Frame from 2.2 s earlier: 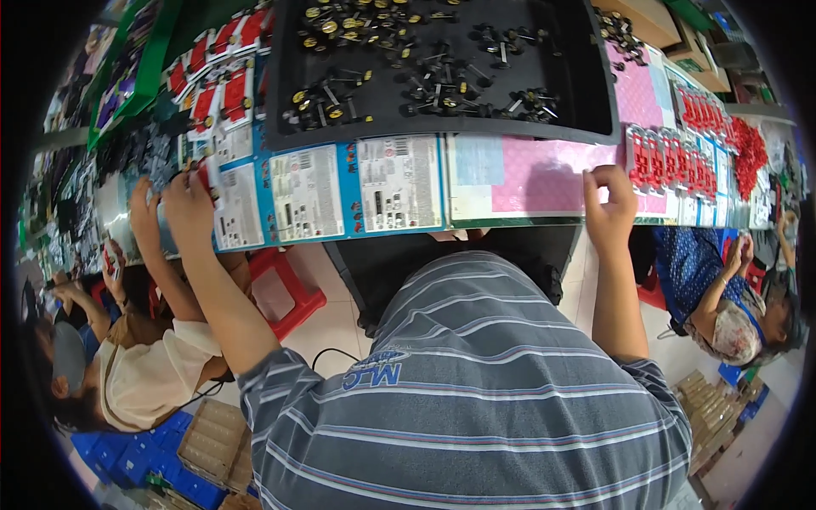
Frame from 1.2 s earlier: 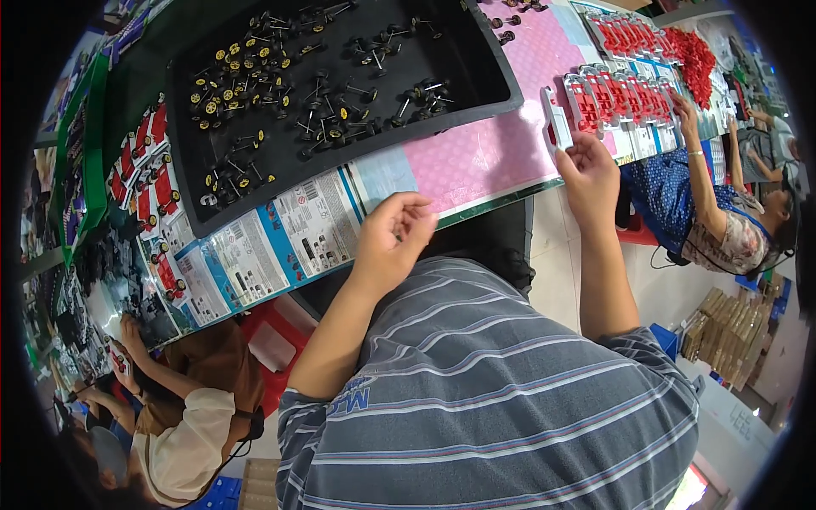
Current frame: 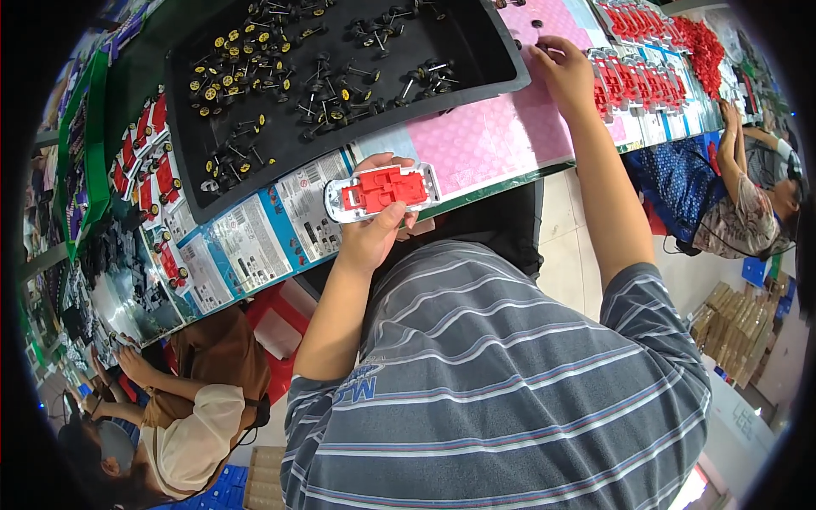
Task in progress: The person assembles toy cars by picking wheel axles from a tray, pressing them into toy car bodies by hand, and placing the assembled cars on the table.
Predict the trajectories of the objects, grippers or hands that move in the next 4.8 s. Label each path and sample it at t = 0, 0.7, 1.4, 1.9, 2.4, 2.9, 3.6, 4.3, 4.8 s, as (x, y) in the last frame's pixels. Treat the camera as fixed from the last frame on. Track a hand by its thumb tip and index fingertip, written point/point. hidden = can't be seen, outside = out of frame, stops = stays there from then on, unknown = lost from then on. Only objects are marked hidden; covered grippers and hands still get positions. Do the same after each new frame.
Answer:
red and white toy car: (383, 191) (393, 198) (380, 200) (378, 197) (380, 193) (379, 199) (382, 190) (346, 232) (207, 260)
axle with black wheels: (530, 46) (428, 190) (415, 190) (414, 188) (417, 186) hidden hidden (388, 237) (226, 268)
axle with black wheels: hidden hidden hidden hidden (399, 66) (354, 205) (354, 198) (314, 224) (187, 248)
left hand: (400, 207)/(390, 154) (419, 213)/(402, 167) (405, 215)/(393, 170) (406, 211)/(392, 169) (405, 209)/(395, 166) (410, 230)/(402, 187) (414, 224)/(414, 204) (356, 245)/(358, 202) (192, 260)/(202, 254)
right hand: (535, 52)/(542, 47) (437, 221)/(431, 185) (433, 73)/(444, 53) (425, 62)/(430, 56) (406, 70)/(412, 52) (381, 218)/(359, 184) (372, 218)/(359, 175) (426, 172)/(423, 151) (440, 157)/(437, 147)

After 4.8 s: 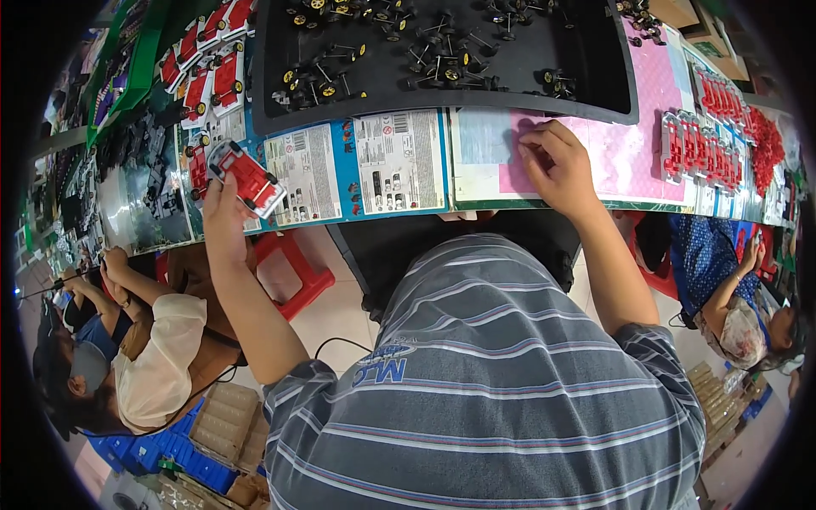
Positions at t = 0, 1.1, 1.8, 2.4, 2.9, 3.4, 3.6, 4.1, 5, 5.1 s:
red and white toy car: (671, 145) (671, 146) (527, 199) (478, 165) (473, 161) (474, 160) (471, 163) (472, 161) (474, 158) (457, 171)
axle with black wheels: (263, 194) (245, 192) stops
axle with black wheels: hidden (630, 40) (630, 40) (661, 112) (511, 175) (514, 174) (504, 175) (506, 172) (505, 181) (479, 200)
axle with black wheels: hidden hidden hidden hidden hidden hidden hidden (571, 54) (462, 149) (433, 144)
left hand: (227, 174)/(240, 172) (396, 169)/(387, 158) (545, 232)/(550, 189) (493, 182)/(491, 148) (479, 174)/(488, 150) (476, 170)/(486, 147) (475, 170)/(486, 149) (480, 167)/(490, 151) (476, 178)/(487, 170) (449, 168)/(460, 156)
right hand: (527, 155)/(527, 145) (664, 169)/(677, 159) (632, 109)/(640, 97) (657, 117)/(654, 121) (506, 203)/(522, 170) (507, 201)/(520, 166) (575, 91)/(586, 81) (563, 64)/(568, 55) (470, 179)/(479, 132) (486, 176)/(493, 143)

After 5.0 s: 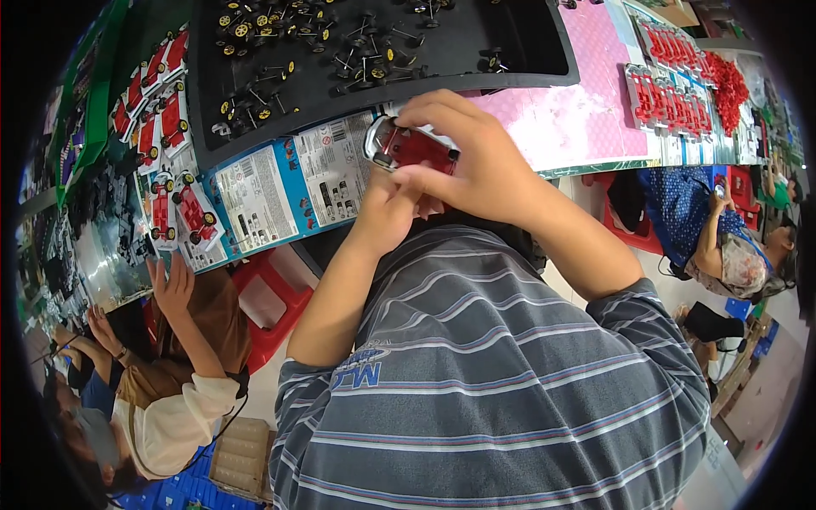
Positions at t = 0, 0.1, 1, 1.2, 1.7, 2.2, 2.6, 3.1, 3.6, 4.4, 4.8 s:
red and white toy car: (194, 210) (194, 210) (194, 210) (194, 210) (162, 209) stops
red and white toy car: (414, 150) (397, 167) (219, 198) (216, 200) (188, 199) (182, 203) stops
red and white toy car: (639, 96) (639, 96) (639, 96) (639, 96) (639, 96) (639, 96) (642, 94) (512, 90) (372, 154) stops
axle with black wheels: (203, 227) (203, 227) (203, 227) (203, 227) (180, 231) (160, 235) stops
axle with black wheels: (182, 189) (182, 189) (182, 189) (182, 189) (164, 186) stops
axle with black wheels: (449, 167) (425, 192) (232, 213) (228, 217) (192, 219) (188, 226) stops
axle with black wheels: (391, 144) (368, 145) (203, 177) (205, 177) (186, 174) (179, 177) stops
axle with black wheels: hidden hidden hidden hidden hidden hidden hidden hidden (495, 56) (520, 31) (485, 98)
left hand: (421, 170)/(432, 161) (391, 165)/(402, 152) (223, 192)/(208, 193) (244, 201)/(202, 198) (207, 204)/(173, 212) (207, 215)/(168, 225) (204, 228)/(170, 235) (435, 196)/(429, 138) (381, 155)/(387, 127) (385, 149)/(392, 122) (389, 159)/(394, 133)
right hand: (410, 173)/(409, 124) (426, 166)/(427, 131) (587, 111)/(588, 106) (582, 112)/(584, 107) (588, 110)/(589, 106) (631, 114)/(646, 106) (636, 113)/(646, 105) (560, 166)/(568, 146) (489, 62)/(490, 47) (511, 30)/(527, 19) (465, 146)/(499, 109)

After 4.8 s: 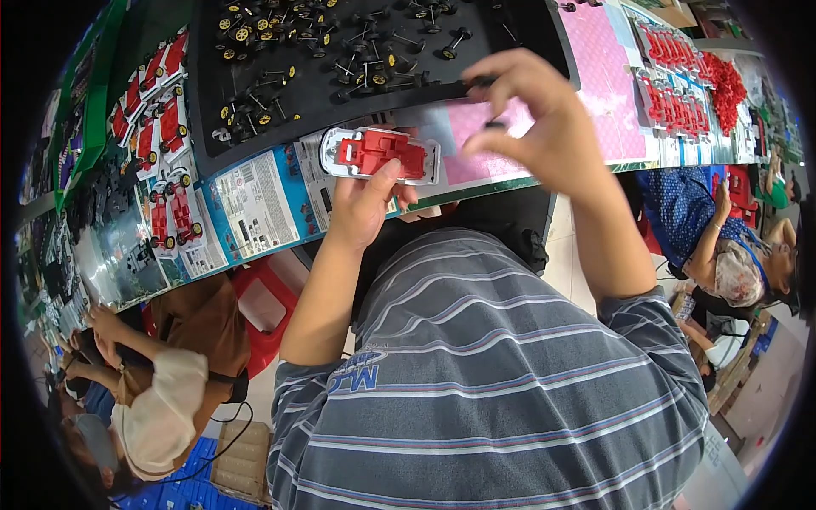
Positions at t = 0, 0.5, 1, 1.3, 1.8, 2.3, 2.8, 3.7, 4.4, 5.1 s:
axle with black wheels: (490, 103) (423, 156) (425, 156) (423, 157) (412, 155) (420, 153) (420, 154) (373, 148) (385, 152) (409, 148)
left hand: (391, 163)/(396, 136) (390, 157)/(386, 127) (388, 158)/(389, 128) (392, 162)/(391, 130) (384, 160)/(390, 131) (388, 157)/(394, 131) (388, 160)/(395, 131) (407, 179)/(418, 169) (436, 186)/(438, 173) (207, 225)/(166, 246)
right hand: (469, 151)/(504, 115) (409, 204)/(410, 133) (427, 191)/(426, 131) (425, 187)/(425, 132) (416, 190)/(415, 135) (425, 183)/(424, 130) (425, 187)/(427, 133) (372, 179)/(381, 125) (395, 193)/(402, 124) (418, 175)/(423, 129)

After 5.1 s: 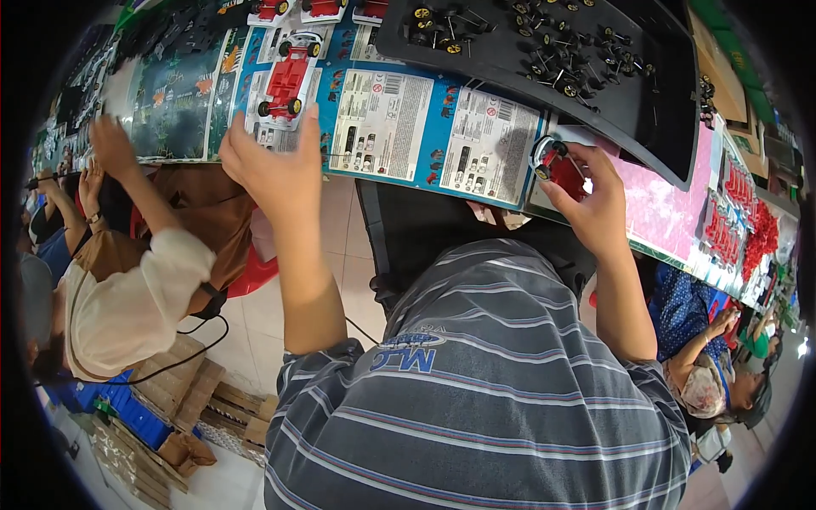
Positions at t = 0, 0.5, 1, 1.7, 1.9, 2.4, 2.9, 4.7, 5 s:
red and white toy car: (562, 170) (564, 177) (562, 179) (543, 197) (531, 178) (557, 173) (559, 168) (545, 184) (544, 188)
axle with black wheels: (551, 159) (552, 167) (550, 169) (519, 175) (502, 155) (538, 149) (539, 143) (534, 152) (534, 153)
axle with black wheels: hidden hidden hidden hidden hidden (687, 115) (655, 202) (555, 215) (553, 219)
left hand: (310, 112)/(245, 108) (297, 99)/(256, 95) (302, 111)/(248, 107) (533, 192)/(542, 172) (527, 180)/(529, 146) (557, 169)/(555, 146) (556, 166)/(555, 141) (541, 182)/(541, 159) (546, 188)/(543, 164)
right hand: (548, 185)/(569, 151) (553, 194)/(571, 155) (551, 198)/(570, 158) (567, 229)/(583, 180) (633, 214)/(634, 216) (676, 115)/(696, 119) (640, 209)/(656, 196) (574, 177)/(578, 162) (561, 166)/(564, 158)

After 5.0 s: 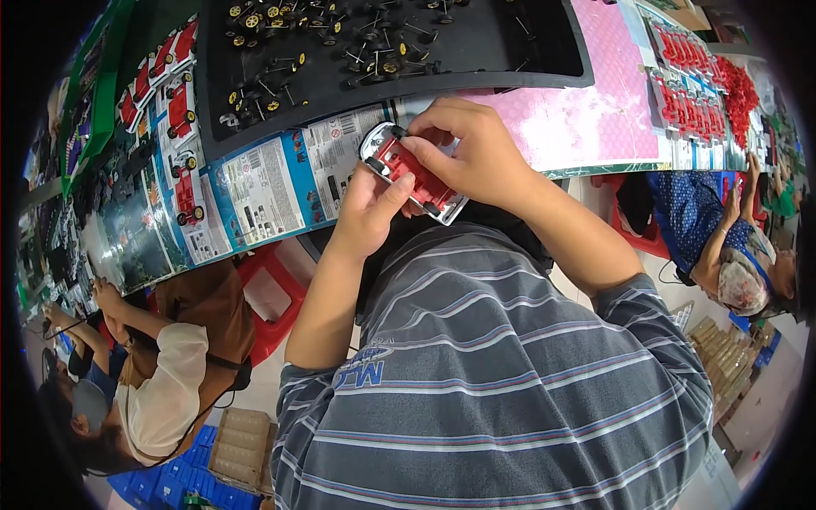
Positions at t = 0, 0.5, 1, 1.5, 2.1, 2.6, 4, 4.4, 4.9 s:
red and white toy car: (414, 173) (414, 172) (412, 158) (397, 160) stops
axle with black wheels: (386, 148) (387, 147) (404, 145) (461, 164) (459, 161) (457, 158) hidden hidden hidden
axle with black wheels: (440, 198) (437, 198) (435, 186) (432, 174) (432, 172) (431, 170) (432, 162) (448, 155) (407, 118)
left hand: (408, 175)/(408, 149) (406, 174)/(405, 150) (416, 182)/(407, 148) (388, 168)/(379, 129) (389, 170)/(379, 130) (393, 174)/(376, 127) (392, 169)/(372, 125) (393, 170)/(378, 129) (386, 168)/(380, 128)
right hand: (413, 146)/(416, 135) (417, 149)/(420, 134) (403, 171)/(407, 115) (448, 210)/(456, 153) (450, 207)/(452, 155) (452, 208)/(455, 151) (432, 201)/(436, 150) (455, 187)/(447, 142) (463, 157)/(461, 145)

